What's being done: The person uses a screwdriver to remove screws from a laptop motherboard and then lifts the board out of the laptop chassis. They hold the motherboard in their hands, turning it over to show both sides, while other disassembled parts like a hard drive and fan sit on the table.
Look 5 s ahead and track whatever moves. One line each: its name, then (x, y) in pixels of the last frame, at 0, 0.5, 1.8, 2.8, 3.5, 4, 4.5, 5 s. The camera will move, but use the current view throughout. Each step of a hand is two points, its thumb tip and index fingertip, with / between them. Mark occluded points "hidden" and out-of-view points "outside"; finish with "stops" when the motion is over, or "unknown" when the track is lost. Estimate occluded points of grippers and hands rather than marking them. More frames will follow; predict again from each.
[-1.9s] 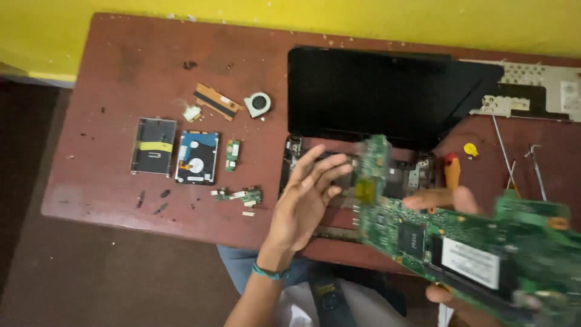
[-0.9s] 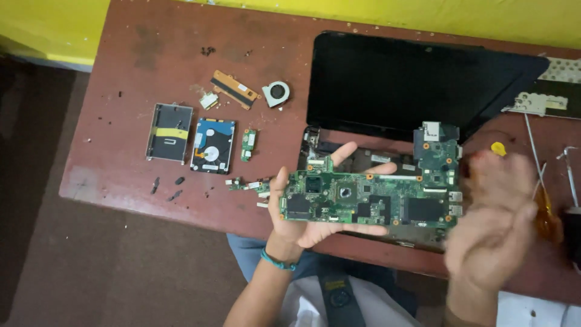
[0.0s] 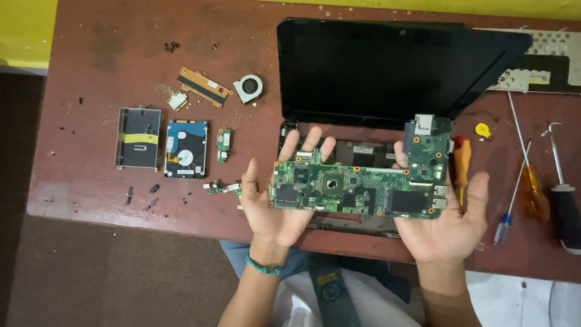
green laptop motherboard: (368, 188) (386, 200) (400, 205) (428, 232) (478, 226) (434, 201) (384, 178) (389, 171)
left hand: (255, 159)/(298, 133) (286, 176)/(286, 150) (310, 163)/(305, 144) (316, 176)/(304, 143) (314, 180)/(314, 143) (309, 188)/(316, 138) (292, 166)/(301, 155) (288, 160)/(297, 152)
right hand: (482, 174)/(431, 135) (461, 203)/(466, 157) (518, 267)/(509, 141) (568, 294)/(541, 253) (433, 300)/(457, 285) outside/(573, 149) (491, 154)/(463, 127) (409, 206)/(416, 219)

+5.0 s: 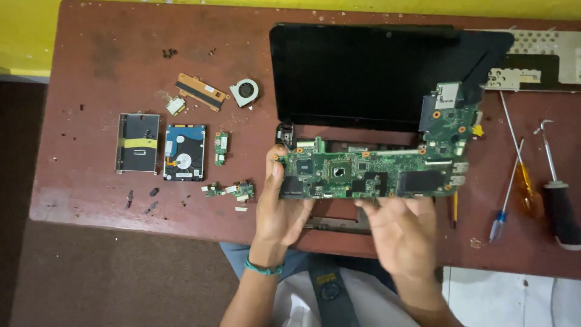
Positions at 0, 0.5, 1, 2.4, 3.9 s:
green laptop motherboard: (377, 173) (379, 172) (396, 186) (379, 192) (531, 185)
left hand: (278, 164)/(288, 155) (284, 167)/(292, 158) (285, 161)/(295, 157) (292, 171)/(301, 167) (291, 225)/(299, 208)
right hand: (398, 207)/(404, 219) (370, 178)/(395, 150) (372, 212)/(403, 243) (367, 240)/(384, 187) outside

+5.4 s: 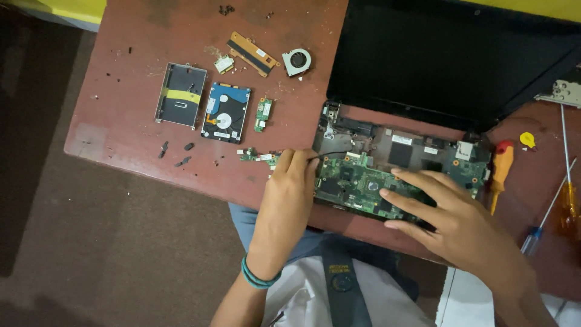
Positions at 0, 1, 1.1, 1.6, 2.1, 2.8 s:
thin black laptop cable: (329, 153) (334, 149) (335, 147) (353, 153) (356, 156) (345, 154)
left hand: (315, 164)/(315, 162) (327, 155)/(319, 158) (329, 152)/(321, 156) (341, 158)/(359, 149) (371, 162)/(369, 160) (345, 172)/(355, 150)

